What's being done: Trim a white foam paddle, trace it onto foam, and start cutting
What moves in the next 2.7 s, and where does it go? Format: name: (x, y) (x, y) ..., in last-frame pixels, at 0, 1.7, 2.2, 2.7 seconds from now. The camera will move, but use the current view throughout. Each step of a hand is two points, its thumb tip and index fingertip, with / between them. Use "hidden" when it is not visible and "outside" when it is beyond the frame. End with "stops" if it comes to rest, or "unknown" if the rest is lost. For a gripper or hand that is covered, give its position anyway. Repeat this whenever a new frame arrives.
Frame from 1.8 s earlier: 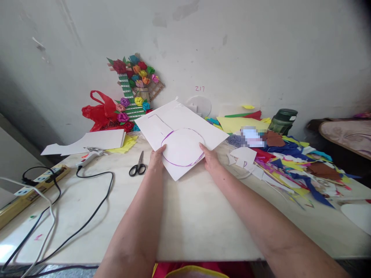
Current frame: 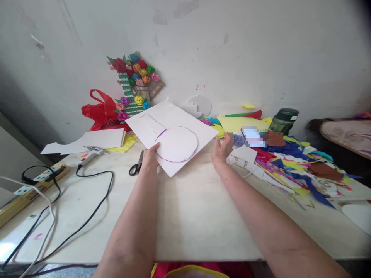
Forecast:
right hand: (217, 138)/(222, 133) (185, 159)/(187, 150) stops

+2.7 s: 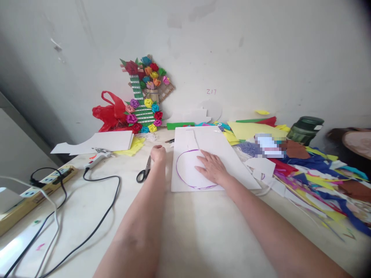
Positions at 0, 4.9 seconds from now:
white foam board sheet: (210, 153) (203, 150)
purple and black marker pen: (170, 141) (209, 142)
right hand: (197, 167)/(198, 158) (222, 140)/(221, 143)

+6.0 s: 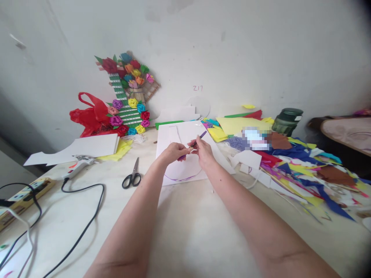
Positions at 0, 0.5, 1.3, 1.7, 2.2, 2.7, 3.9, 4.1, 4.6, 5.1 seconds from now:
purple and black marker pen: (198, 139) (205, 141) (226, 144) (215, 140) (210, 141) (204, 148) (199, 151) (199, 151) (201, 149) (207, 146)
small purple marker cap: (181, 158) hidden hidden hidden hidden (141, 156) stops
left hand: (193, 150)/(187, 157) (203, 151)/(199, 161) (201, 150)/(195, 161) (153, 143)/(151, 147) (153, 148)/(153, 149) (164, 154)/(160, 155) (168, 154)/(163, 154) (170, 155)/(162, 152) (170, 154)/(159, 145) (170, 155)/(161, 149)
right hand: (198, 135)/(193, 142) (209, 134)/(205, 140) (228, 136)/(224, 140) (220, 132)/(213, 137) (209, 137)/(206, 138) (199, 145)/(199, 145) (196, 148)/(194, 149) (196, 148)/(195, 149) (198, 146)/(197, 146) (203, 144)/(202, 140)

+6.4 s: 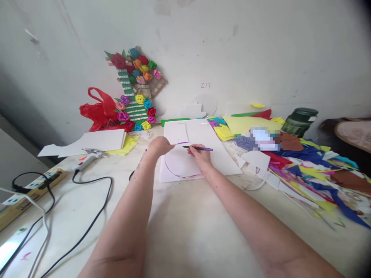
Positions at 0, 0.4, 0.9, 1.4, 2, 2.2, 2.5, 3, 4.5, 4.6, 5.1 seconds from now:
purple and black marker pen: (198, 148) (203, 146) (204, 139) (204, 133) (200, 131) (199, 131) (198, 132) (198, 131) (207, 133) (208, 133) (213, 137)
left hand: (174, 146)/(169, 149) (193, 165)/(188, 157) stops

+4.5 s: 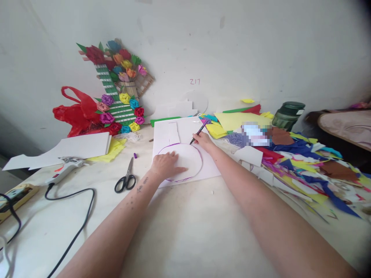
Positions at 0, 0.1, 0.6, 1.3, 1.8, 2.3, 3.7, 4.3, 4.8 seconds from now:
purple and black marker pen: (199, 132) (200, 132) (205, 136) (210, 139) (212, 143) (213, 146) (202, 157) (200, 149) (185, 134)
right hand: (193, 135)/(193, 138) (194, 135)/(194, 138) (199, 138)/(199, 141) (203, 142)/(204, 145) (206, 146)/(206, 150) (206, 151)/(206, 153) (197, 163)/(198, 166) (190, 150)/(188, 148) (175, 136)/(177, 142)

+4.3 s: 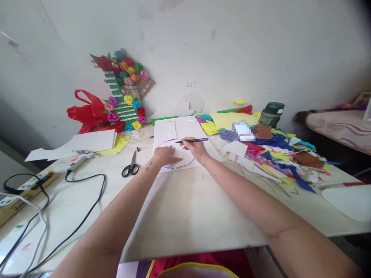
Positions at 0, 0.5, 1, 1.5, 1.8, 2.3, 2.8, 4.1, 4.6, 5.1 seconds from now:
purple and black marker pen: (192, 141) (180, 129) (159, 133) (155, 136) (154, 136) (154, 137) (154, 136) (163, 129) (163, 128) (172, 133)
right hand: (183, 141)/(182, 141) (172, 132)/(174, 137) (154, 138)/(159, 140) (152, 140)/(156, 140) (152, 140)/(156, 141) (151, 141)/(154, 141) (152, 140)/(155, 140) (162, 134)/(165, 134) (160, 132)/(164, 133) (165, 134)/(166, 139)

